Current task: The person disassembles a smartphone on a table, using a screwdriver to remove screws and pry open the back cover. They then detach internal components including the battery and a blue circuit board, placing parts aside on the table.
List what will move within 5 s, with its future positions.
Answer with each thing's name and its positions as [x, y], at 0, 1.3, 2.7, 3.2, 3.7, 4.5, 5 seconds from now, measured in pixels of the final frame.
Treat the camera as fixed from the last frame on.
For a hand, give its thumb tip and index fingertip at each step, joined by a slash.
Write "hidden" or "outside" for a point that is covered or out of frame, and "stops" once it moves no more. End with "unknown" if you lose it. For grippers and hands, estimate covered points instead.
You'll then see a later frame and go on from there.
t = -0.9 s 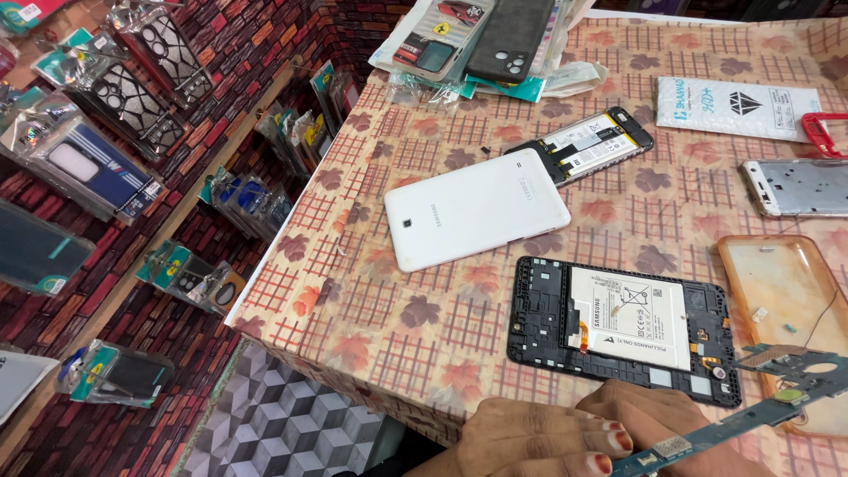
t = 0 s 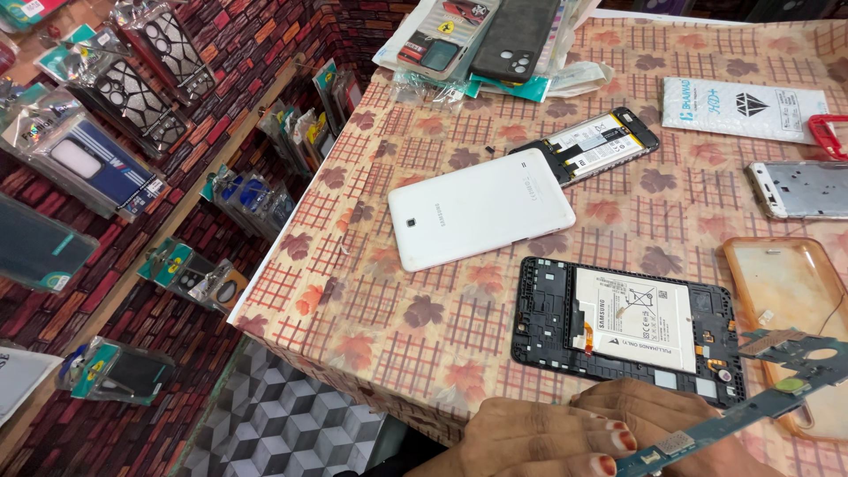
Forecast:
blue circuit board: [735, 417] [734, 402] [596, 273] [599, 282] [592, 280] [588, 260] [605, 295]
green and black screwdriver: hidden hidden [611, 371] [605, 349] [592, 351] [580, 370] [582, 373]
left hand: [590, 474]/[600, 457] [608, 467]/[615, 454] [524, 310]/[540, 279] [542, 319]/[556, 289] [513, 308]/[555, 289] [492, 307]/[539, 281] [488, 305]/[551, 297]
right hand: [616, 442]/[608, 427] [614, 443]/[591, 416] [637, 412]/[629, 347] [650, 413]/[631, 353] [643, 421]/[620, 353] [619, 430]/[603, 368] [629, 431]/[607, 375]

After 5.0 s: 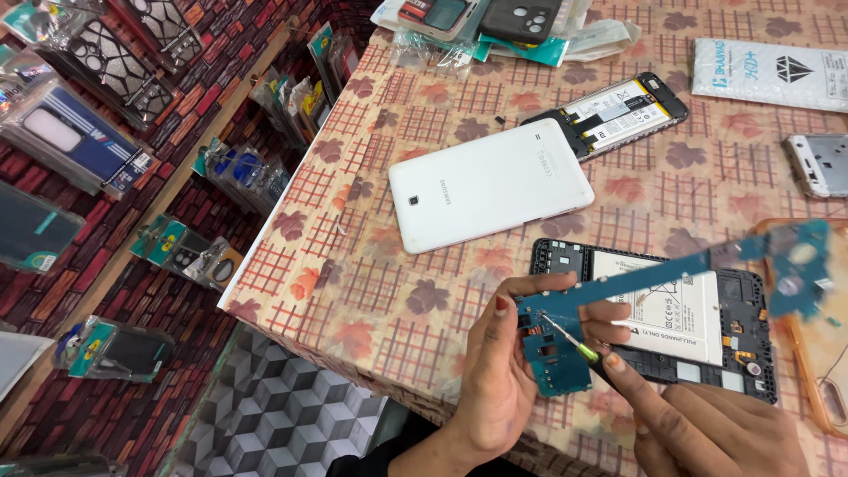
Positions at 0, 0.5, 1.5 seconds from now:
blue circuit board: [629, 282] [649, 329] [650, 340]
left hand: [496, 291]/[567, 283] [497, 297]/[573, 307] [503, 296]/[570, 313]

